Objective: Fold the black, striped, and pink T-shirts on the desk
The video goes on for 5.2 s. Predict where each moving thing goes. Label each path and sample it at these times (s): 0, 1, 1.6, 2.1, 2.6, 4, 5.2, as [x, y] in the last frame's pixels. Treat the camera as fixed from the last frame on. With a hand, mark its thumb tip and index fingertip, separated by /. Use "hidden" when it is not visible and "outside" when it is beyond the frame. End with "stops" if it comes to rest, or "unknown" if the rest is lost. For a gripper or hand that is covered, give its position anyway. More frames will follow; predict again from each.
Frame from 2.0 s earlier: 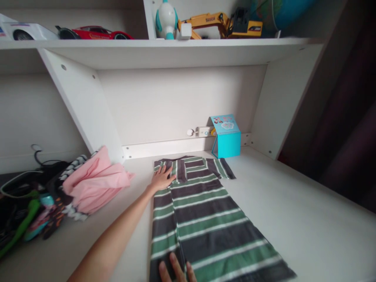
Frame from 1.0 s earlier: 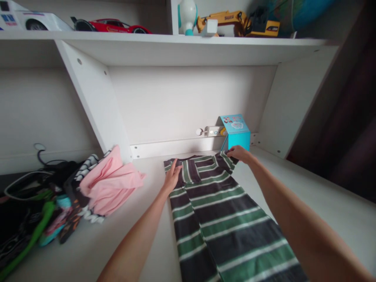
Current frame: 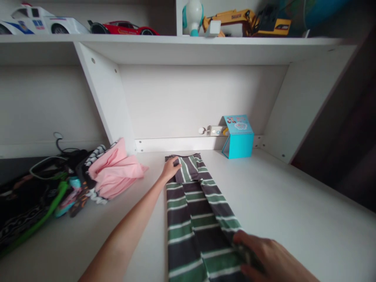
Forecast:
green and dark gray striped T-shirt: [197, 211] [199, 209] [199, 209] [199, 209] [204, 224] [202, 149] [207, 208]
left hand: [180, 165]/[178, 158] [209, 164]/[200, 154] [198, 171]/[190, 164] outside/[199, 279] [181, 244]/[196, 237] [174, 141]/[174, 134] [166, 195]/[172, 186]
right hand: [250, 265]/[234, 251] [221, 237]/[215, 219] [218, 251]/[214, 220] unknown

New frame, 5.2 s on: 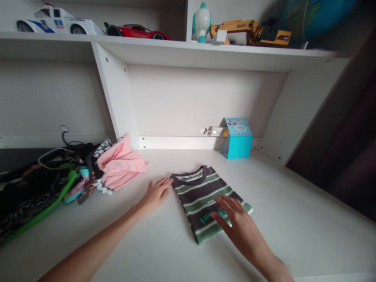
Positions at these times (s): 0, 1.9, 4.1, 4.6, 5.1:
pink T-shirt: [121, 164] [114, 164] [205, 166] [202, 203] [202, 203]
left hand: [168, 188]/[174, 180] [138, 160]/[139, 162] [136, 96]/[134, 99] [141, 226]/[152, 221] [179, 181]/[177, 171]
right hand: [211, 216]/[211, 201] [225, 208]/[222, 204] [279, 112]/[279, 105] [281, 199]/[272, 197] [211, 203]/[206, 188]

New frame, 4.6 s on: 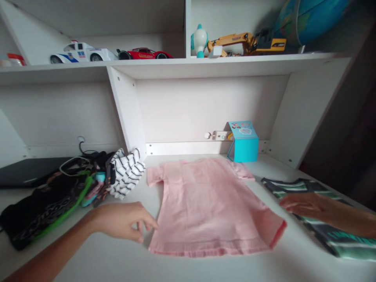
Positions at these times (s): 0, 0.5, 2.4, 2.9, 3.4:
pink T-shirt: [209, 205] [209, 205] [229, 201] [227, 207] [223, 206]
left hand: [150, 226]/[160, 223] [185, 186]/[183, 176] [195, 158]/[195, 157] [198, 176]/[197, 170] [194, 172]/[194, 163]
right hand: [288, 202]/[279, 200] [218, 207]/[212, 192] [209, 241]/[204, 232] [240, 175]/[239, 173] [227, 154]/[230, 153]

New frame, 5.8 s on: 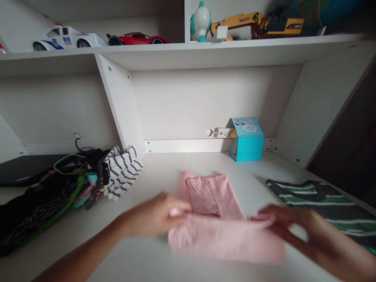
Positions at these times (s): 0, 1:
pink T-shirt: [217, 219] [216, 166]
left hand: [183, 220]/[189, 221] [185, 153]/[189, 144]

